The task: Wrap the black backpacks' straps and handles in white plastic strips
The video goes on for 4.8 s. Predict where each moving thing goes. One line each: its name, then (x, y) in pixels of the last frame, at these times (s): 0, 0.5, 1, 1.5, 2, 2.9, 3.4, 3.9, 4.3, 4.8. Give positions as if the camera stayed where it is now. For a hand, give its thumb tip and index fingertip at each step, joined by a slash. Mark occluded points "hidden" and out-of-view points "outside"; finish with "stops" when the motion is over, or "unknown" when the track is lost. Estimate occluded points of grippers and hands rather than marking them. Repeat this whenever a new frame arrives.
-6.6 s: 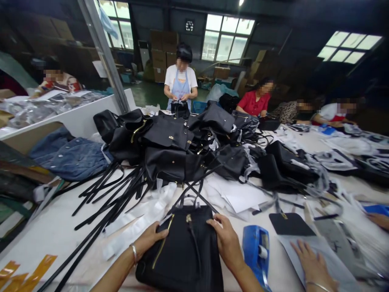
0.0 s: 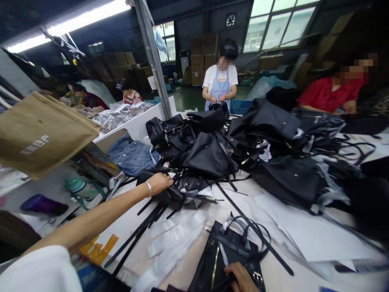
black backpack with gold zipper: hidden hidden (224, 266) (223, 277) (218, 280) outside outside outside outside outside
black leather backpack: (167, 190) (165, 122) (150, 149) stops
left hand: (166, 185)/(170, 187) (147, 118)/(150, 122) unknown

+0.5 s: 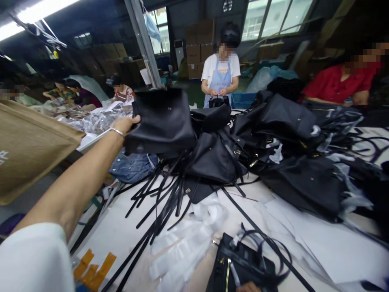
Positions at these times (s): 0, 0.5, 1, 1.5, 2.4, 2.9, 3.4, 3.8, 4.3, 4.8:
black leather backpack: (161, 123) (145, 155) stops

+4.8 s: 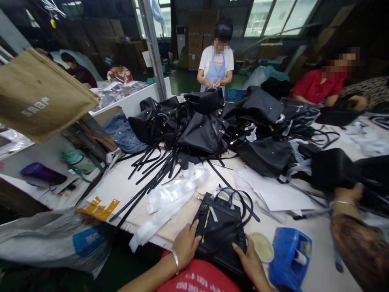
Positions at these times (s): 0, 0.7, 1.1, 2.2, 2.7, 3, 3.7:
black backpack with gold zipper: (220, 232) (218, 226) (218, 224) (221, 226) (214, 229) (209, 229) (211, 233)
left hand: (199, 233)/(198, 219) (206, 213)/(201, 212) (204, 219)/(201, 214) (194, 241)/(191, 237) (190, 247)/(189, 236) (192, 249)/(193, 241) (189, 247)/(192, 224)
right hand: (236, 240)/(243, 231) (234, 227)/(236, 225) (234, 231)/(234, 227) (243, 254)/(248, 237) (233, 247)/(236, 234) (229, 244)/(233, 232) (225, 254)/(232, 243)

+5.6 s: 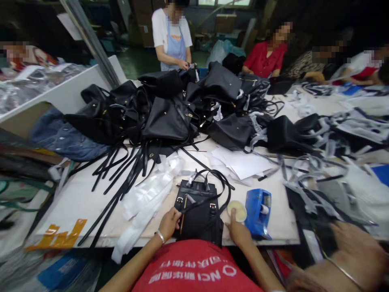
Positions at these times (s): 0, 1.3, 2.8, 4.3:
black backpack with gold zipper: (199, 213) (190, 207) (193, 207) (193, 207)
white plastic strip: hidden (134, 198) (152, 215) (153, 185)
left hand: (178, 213)/(177, 219) (127, 202)/(128, 205) (164, 212)/(165, 209) (154, 177)/(154, 181)
right hand: (227, 220)/(233, 210) (185, 209)/(183, 204) (166, 215)/(167, 216) (164, 188)/(164, 195)

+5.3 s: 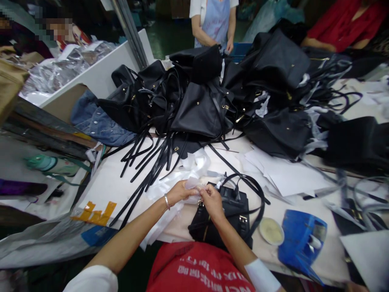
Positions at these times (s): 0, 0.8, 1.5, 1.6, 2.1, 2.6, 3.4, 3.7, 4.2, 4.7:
black backpack with gold zipper: (222, 217) (221, 214) (220, 219) (220, 219) (221, 220) (223, 218) (230, 220) (230, 220) (228, 221) (226, 227)
white plastic strip: (190, 187) (183, 192) (186, 192) (186, 192) (189, 195) (199, 195) (214, 196) (217, 197) (211, 198) (210, 199)
left hand: (199, 192)/(197, 191) (189, 193)/(186, 197) (189, 196)/(188, 196) (189, 196)/(188, 196) (193, 199)/(191, 198) (199, 199)/(198, 198) (217, 197)/(214, 199) (217, 198)/(215, 200) (214, 198)/(212, 200) (212, 202)/(208, 198)
right hand: (200, 187)/(202, 194) (211, 220)/(210, 219) (221, 203)/(218, 204) (221, 204)/(218, 205) (219, 207)/(214, 204) (225, 207)/(220, 203) (231, 206)/(228, 201) (229, 204)/(224, 195) (220, 205)/(215, 192) (218, 206)/(218, 206)

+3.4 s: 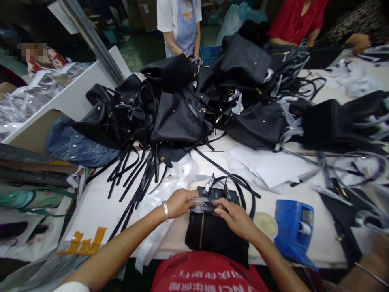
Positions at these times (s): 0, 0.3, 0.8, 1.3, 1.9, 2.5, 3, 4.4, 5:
black backpack with gold zipper: (218, 225) (217, 224) (216, 226) (216, 233) (214, 232) (214, 232) (214, 232) (210, 244) (212, 241)
white plastic strip: (198, 204) (200, 204) (196, 205) (196, 206) (191, 213) (191, 209) (192, 215) (185, 212) (191, 221)
left hand: (200, 204)/(198, 206) (201, 204)/(200, 206) (199, 205)/(197, 207) (197, 210)/(193, 206) (188, 215)/(184, 219) (192, 218)/(191, 209) (190, 218)/(190, 216) (178, 216)/(177, 219) (190, 225)/(192, 228)
right hand: (215, 211)/(212, 205) (212, 209)/(208, 200) (205, 211)/(199, 198) (205, 212)/(206, 212) (197, 219)/(200, 205) (193, 210)/(198, 219) (196, 216)/(199, 225) (218, 241)/(218, 243) (213, 240)/(211, 233)

